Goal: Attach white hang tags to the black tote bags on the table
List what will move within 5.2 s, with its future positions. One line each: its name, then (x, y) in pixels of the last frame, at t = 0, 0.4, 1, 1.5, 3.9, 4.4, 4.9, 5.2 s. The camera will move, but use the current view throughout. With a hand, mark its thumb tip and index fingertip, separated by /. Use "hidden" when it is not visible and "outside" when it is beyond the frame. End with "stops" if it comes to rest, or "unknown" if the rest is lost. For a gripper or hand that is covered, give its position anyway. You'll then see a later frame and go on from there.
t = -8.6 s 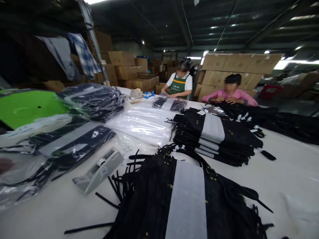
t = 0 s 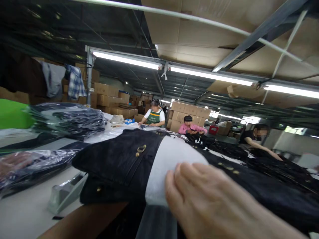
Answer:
black tote bag with white paper band: (174, 169) (167, 189) (156, 222) (157, 193) stops
glossy white hang tag with string: hidden hidden hidden hidden outside (229, 219) (164, 201) hidden

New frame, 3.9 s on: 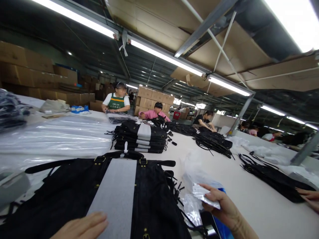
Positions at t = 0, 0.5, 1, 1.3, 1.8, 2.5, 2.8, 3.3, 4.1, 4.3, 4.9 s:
glossy white hang tag with string: (205, 196) (175, 185) (116, 192) hidden hidden hidden hidden hidden hidden hidden (101, 176)
right hand: (206, 195)/(197, 186) (174, 184)/(166, 176) (113, 204)/(109, 185) (100, 164)/(106, 172) (103, 158)/(107, 163) (99, 158)/(100, 164) (102, 157)/(103, 162) (102, 158)/(104, 164) (101, 161)/(102, 165) (100, 159)/(103, 163) (97, 158)/(95, 157)

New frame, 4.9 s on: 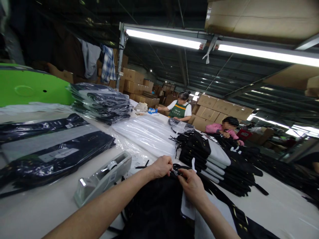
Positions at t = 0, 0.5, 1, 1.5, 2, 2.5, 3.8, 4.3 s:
glossy white hang tag with string: (187, 206) (189, 204) (188, 204) (190, 204) (188, 197) (185, 194) (180, 190) hidden
left hand: (170, 167)/(173, 169) (169, 169)/(172, 170) (172, 174)/(178, 168) (177, 174)/(182, 173) (175, 181)/(181, 176) (174, 192)/(178, 182) (175, 189)/(174, 189) (168, 165)/(164, 161)
right hand: (180, 175)/(177, 171) (179, 173)/(175, 171) (180, 173)/(175, 173) (180, 172)/(178, 175) (182, 187)/(185, 178) (181, 192)/(181, 191) (180, 187)/(176, 197) (187, 199)/(186, 192)

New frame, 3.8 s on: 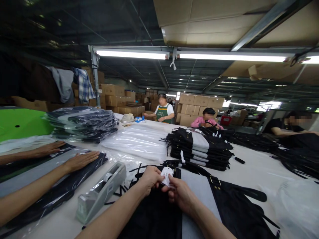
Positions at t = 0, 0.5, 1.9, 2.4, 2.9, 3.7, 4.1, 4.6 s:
white printed card hang tag: hidden hidden hidden hidden (142, 150) (199, 217) (195, 208) (195, 206)
left hand: (164, 177)/(162, 177) (153, 159)/(149, 157) (131, 176)/(134, 178) (134, 163)/(134, 165) (141, 143)/(138, 146) (176, 170)/(174, 173) (166, 174)/(168, 173) (167, 170)/(169, 168)
right hand: (167, 174)/(165, 182) (174, 181)/(173, 177) unknown

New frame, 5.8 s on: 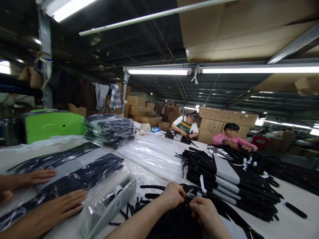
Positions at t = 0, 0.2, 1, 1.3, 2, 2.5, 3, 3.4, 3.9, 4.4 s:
white printed card hang tag: outside outside (197, 235) outside outside (186, 238) outside outside outside outside
left hand: (181, 202)/(188, 200) (175, 201)/(181, 203) (185, 203)/(183, 204) (188, 214)/(187, 213) (181, 217)/(183, 219) (183, 213)/(187, 217) (183, 214)/(186, 220) (182, 213)/(185, 219) (183, 219)/(185, 224) (183, 223)/(183, 227)
right hand: (191, 206)/(191, 209) (192, 210)/(193, 206) (194, 220)/(192, 215) (190, 218)/(193, 219) (191, 211)/(189, 211) (193, 212)/(192, 212) (191, 213)/(191, 214) (190, 213)/(189, 216) (189, 215)/(188, 221) (188, 219)/(187, 225)

